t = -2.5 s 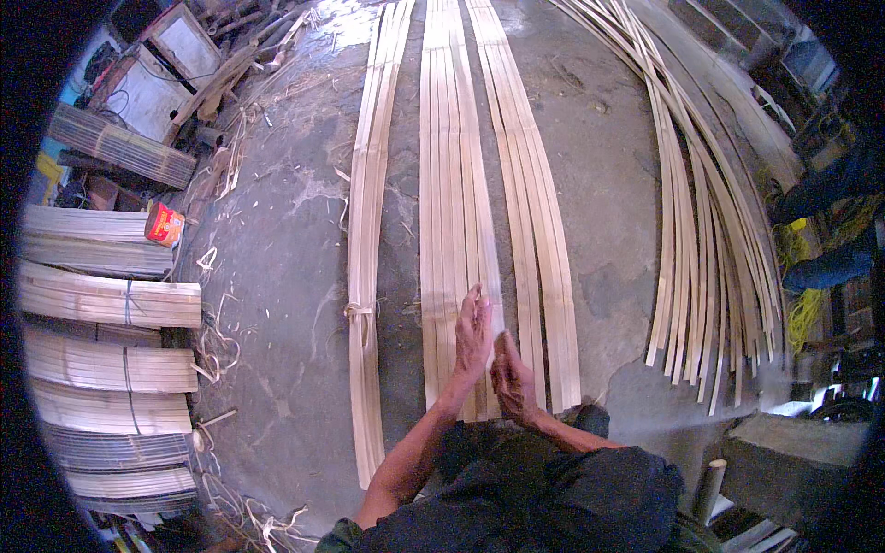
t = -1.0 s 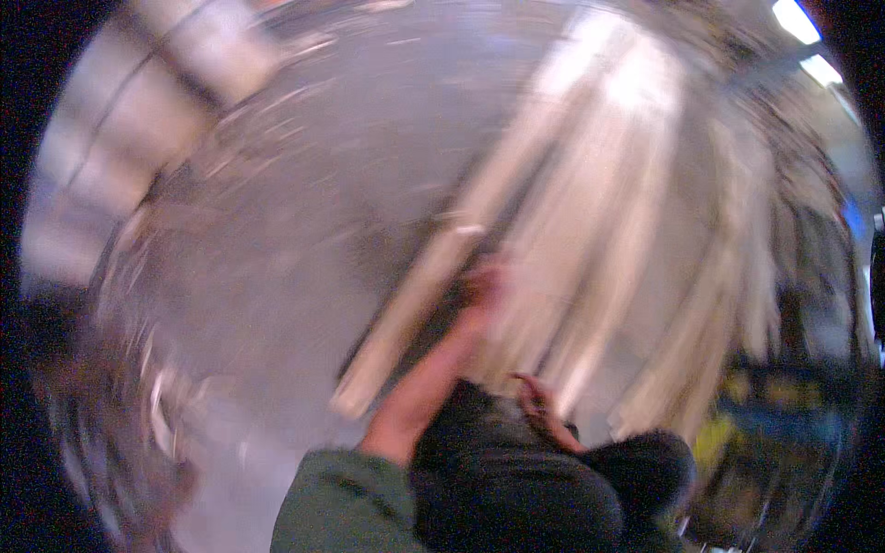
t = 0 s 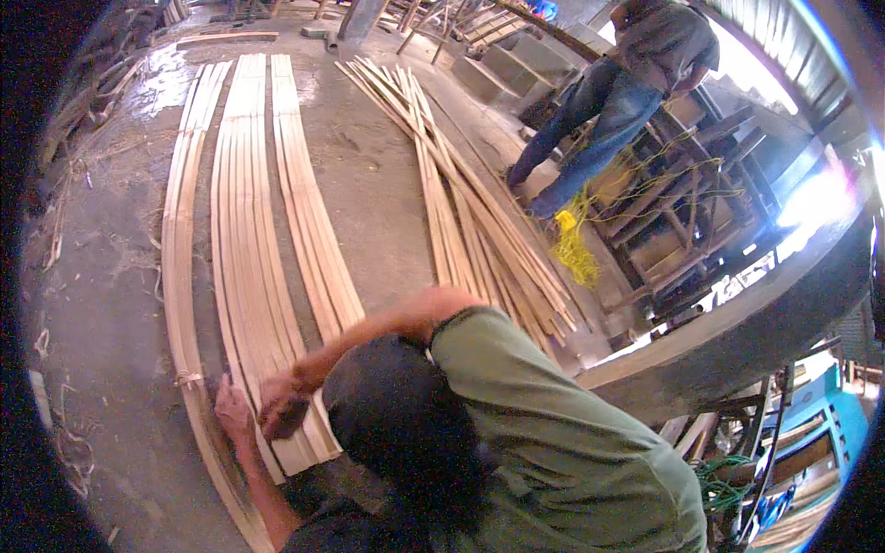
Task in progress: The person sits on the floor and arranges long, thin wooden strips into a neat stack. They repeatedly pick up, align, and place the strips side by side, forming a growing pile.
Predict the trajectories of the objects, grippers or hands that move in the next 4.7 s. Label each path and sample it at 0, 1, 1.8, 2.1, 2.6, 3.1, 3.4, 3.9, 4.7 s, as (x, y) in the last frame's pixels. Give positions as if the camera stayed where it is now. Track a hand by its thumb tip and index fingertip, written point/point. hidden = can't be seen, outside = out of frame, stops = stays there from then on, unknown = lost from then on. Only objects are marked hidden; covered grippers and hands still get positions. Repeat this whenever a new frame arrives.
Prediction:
long thin bamboo strip: (217, 263) (204, 306) (204, 306) (204, 306) (204, 306) (204, 306) (203, 296) (220, 290) (228, 307)
left hand: (234, 384)/(226, 371) outside outside outside outside outside outside outside outside
right hand: (275, 428)/(267, 424) (236, 294)/(221, 291) (213, 316)/(210, 324) (223, 319)/(213, 333) (231, 319)/(231, 311) (240, 317)/(231, 313) (236, 338)/(221, 327) (244, 319)/(236, 315) (326, 370)/(325, 374)

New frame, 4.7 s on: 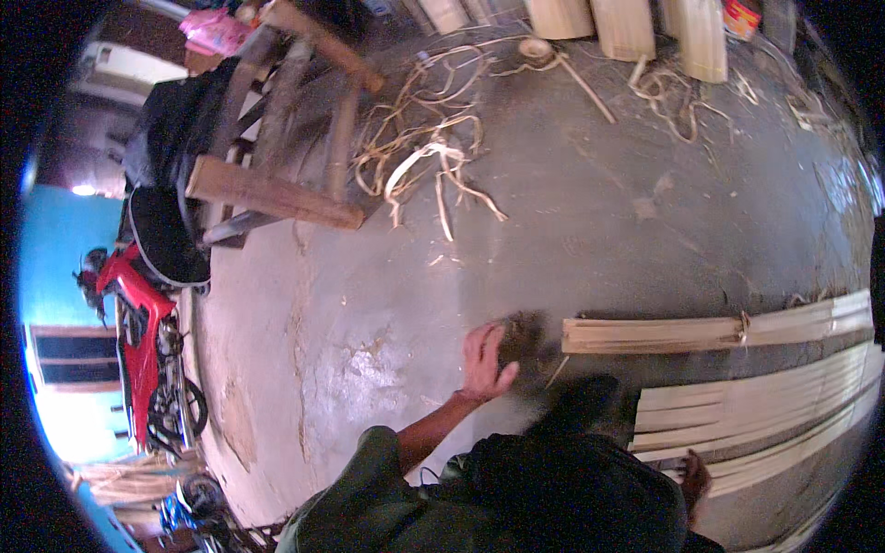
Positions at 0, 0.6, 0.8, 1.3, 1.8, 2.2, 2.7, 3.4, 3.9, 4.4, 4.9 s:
long thin bamboo strip: (774, 373) (774, 373) (774, 373) (774, 373) (774, 373) (774, 373) (774, 373) (786, 380) (780, 381) (796, 377) (806, 387)
left hand: (518, 364)/(502, 326) (716, 395)/(741, 370) (707, 398)/(731, 374) (705, 403)/(732, 385) (667, 466)/(697, 461) (676, 458)/(704, 449) (701, 377)/(720, 358) (703, 379)/(715, 367) (700, 380)/(714, 368) (701, 365)/(716, 354) (692, 437)/(706, 427)
right hand: (694, 461)/(689, 455) (608, 528)/(614, 509) (597, 525)/(597, 508) (636, 501)/(645, 497) (641, 495)/(647, 501) (644, 486)/(661, 489) (638, 466)/(659, 470) (635, 477)/(660, 477) (639, 475)/(660, 476) (637, 465)/(662, 472) (632, 469)/(665, 466)

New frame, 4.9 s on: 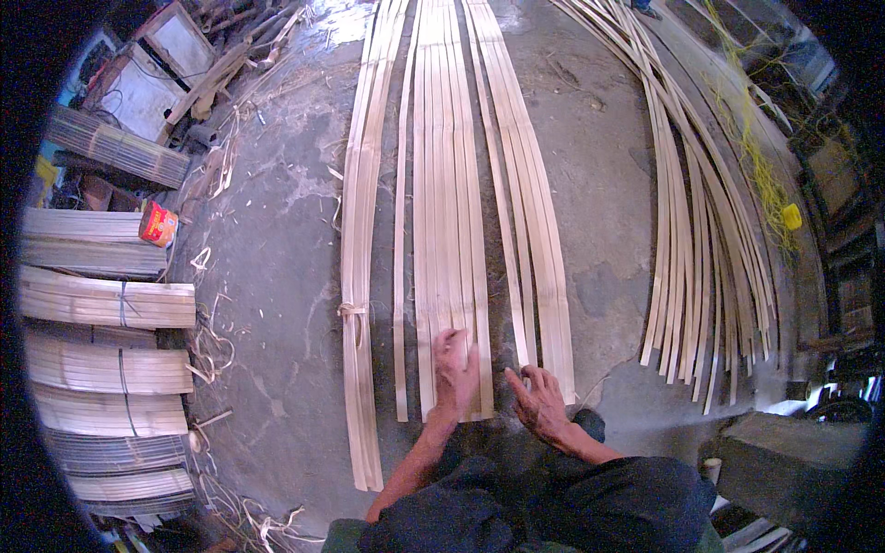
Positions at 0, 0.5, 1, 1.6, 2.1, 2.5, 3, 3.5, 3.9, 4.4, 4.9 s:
long thin bamboo strip: (400, 200) (400, 200) (400, 200) (400, 199) (383, 191) (345, 182) (311, 228) stops
long thin bamboo strip: (501, 200) (499, 198) (493, 203) (493, 195) (510, 184) (452, 174) (401, 193) (408, 210) (409, 215) (406, 229) (402, 243)
left hand: (473, 349)/(463, 331) (510, 328)/(517, 337) (489, 339)/(478, 319) (410, 335)/(389, 317) (396, 312)/(397, 319) (354, 297)/(340, 292) (413, 308)/(396, 290) (417, 320)/(402, 303) (420, 319)/(406, 302) (412, 318)/(403, 303) (410, 315)/(397, 306)
right hand: (521, 402)/(510, 371) (510, 400)/(519, 367) (500, 399)/(514, 360) (505, 381)/(520, 350) (519, 381)/(536, 348) (468, 352)/(480, 318) (432, 410)/(425, 387) (449, 405)/(443, 392) stops

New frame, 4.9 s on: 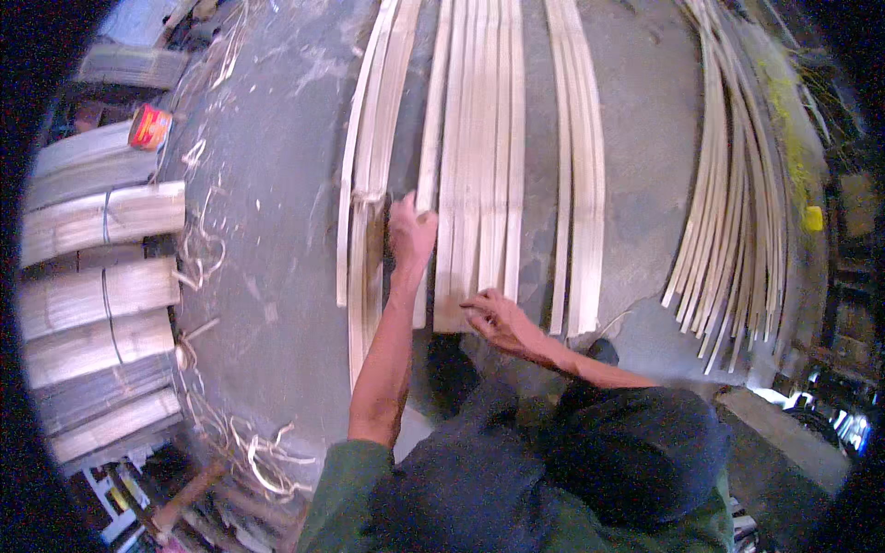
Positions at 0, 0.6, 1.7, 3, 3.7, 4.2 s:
long thin bamboo strip: (350, 124) (350, 124) (350, 124) (412, 105) (427, 107) (426, 106)
long thin bamboo strip: (430, 131) (530, 89) (554, 131) (552, 109) stops
left hand: (429, 210)/(415, 199) (533, 186)/(522, 189) (550, 235)/(534, 209) (403, 222)/(399, 230) (418, 241)/(412, 246) (415, 244)/(408, 246)
right hand: (470, 316)/(464, 302) (515, 274)/(512, 253) (531, 305)/(549, 270) (535, 309)/(533, 288) (532, 314)/(532, 298) (534, 313)/(531, 298)

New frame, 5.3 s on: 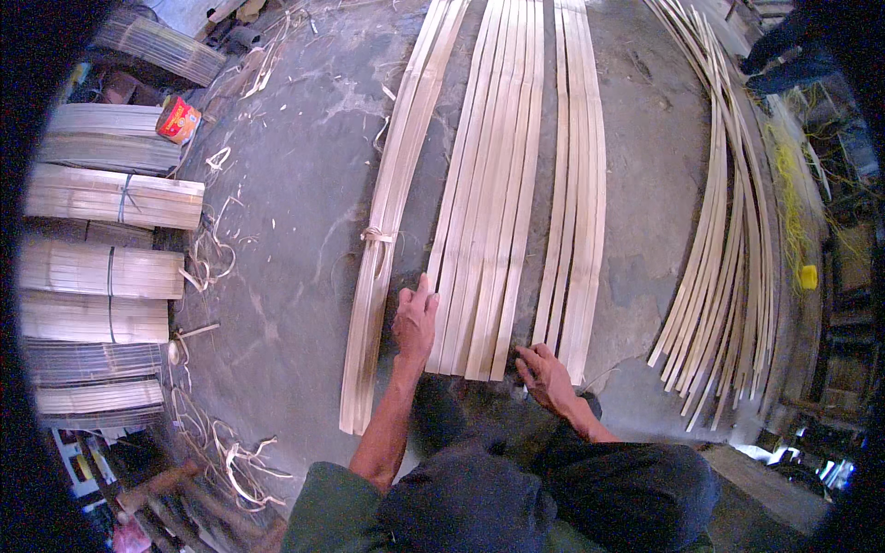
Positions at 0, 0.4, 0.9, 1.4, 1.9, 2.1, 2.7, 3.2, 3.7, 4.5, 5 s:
long thin bamboo strip: (454, 159) (452, 174) (451, 180) (454, 164) (461, 145) stops
left hand: (433, 298)/(420, 275) (433, 305)/(422, 281) (433, 309)/(426, 285) (430, 314)/(421, 287) (429, 316)/(417, 290) (427, 311)/(408, 287) (539, 334)/(525, 302) (529, 324)/(520, 302) (518, 320)/(509, 301) (521, 323)/(508, 300) (510, 304)/(505, 272)
right hand: (521, 364)/(520, 349) (523, 363)/(521, 349) (523, 362)/(521, 347) (519, 362)/(518, 349) (517, 363)/(516, 349) (517, 359)/(516, 348) (546, 343)/(551, 328) (545, 338)/(551, 326) (533, 339)/(547, 313) (532, 334)/(546, 309) (523, 333)/(537, 310)

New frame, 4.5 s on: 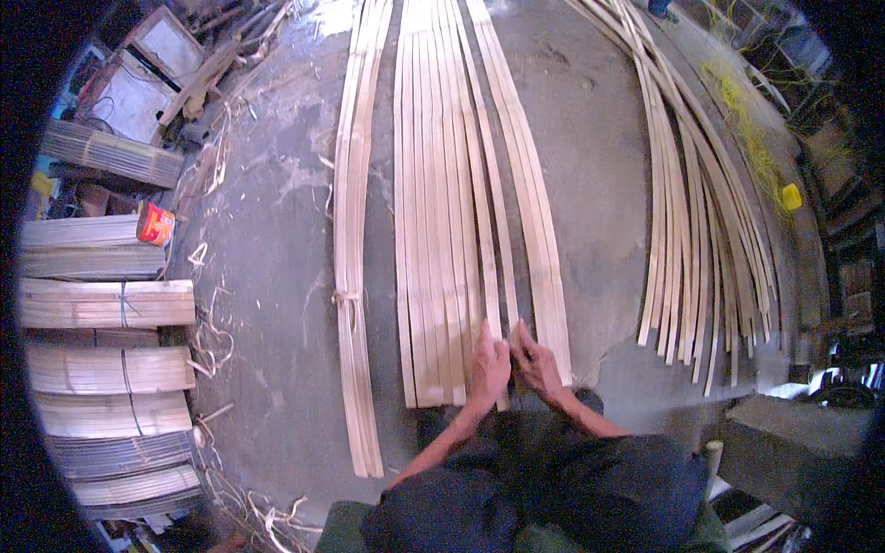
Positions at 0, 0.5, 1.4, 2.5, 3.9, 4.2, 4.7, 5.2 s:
long thin bamboo strip: (481, 191) (481, 195) (501, 203) (503, 198) (493, 181) stops
long thin bamboo strip: (498, 191) (490, 195) (512, 203) (504, 183) stops
long thin bamboo strip: (543, 191) (543, 191) (543, 191) (551, 202) (483, 186) (477, 187) (456, 173) (458, 182)
left hand: (500, 341)/(483, 322) (483, 326)/(470, 297) (523, 324)/(508, 307) (523, 333)/(499, 300) (476, 309)/(468, 280) (474, 308)/(466, 280) (481, 272)/(473, 269) (408, 270)/(398, 259)
right hand: (515, 348)/(522, 321) (505, 350)/(515, 323) (526, 353)/(535, 327) (565, 334)/(577, 309) (497, 342)/(510, 314) (490, 341)/(501, 313) (493, 355)/(512, 317) (490, 362)/(486, 340)

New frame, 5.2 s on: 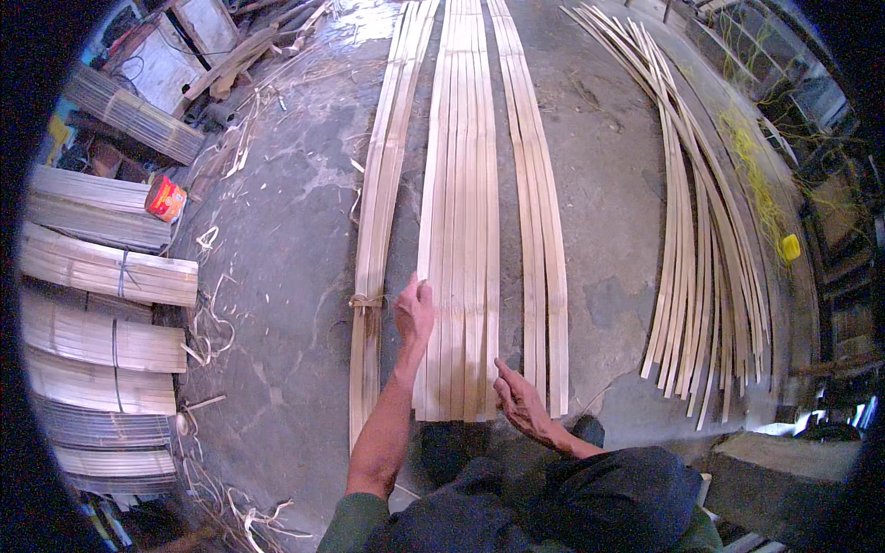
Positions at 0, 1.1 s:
left hand: (426, 284)/(416, 272) (415, 310)/(401, 296)

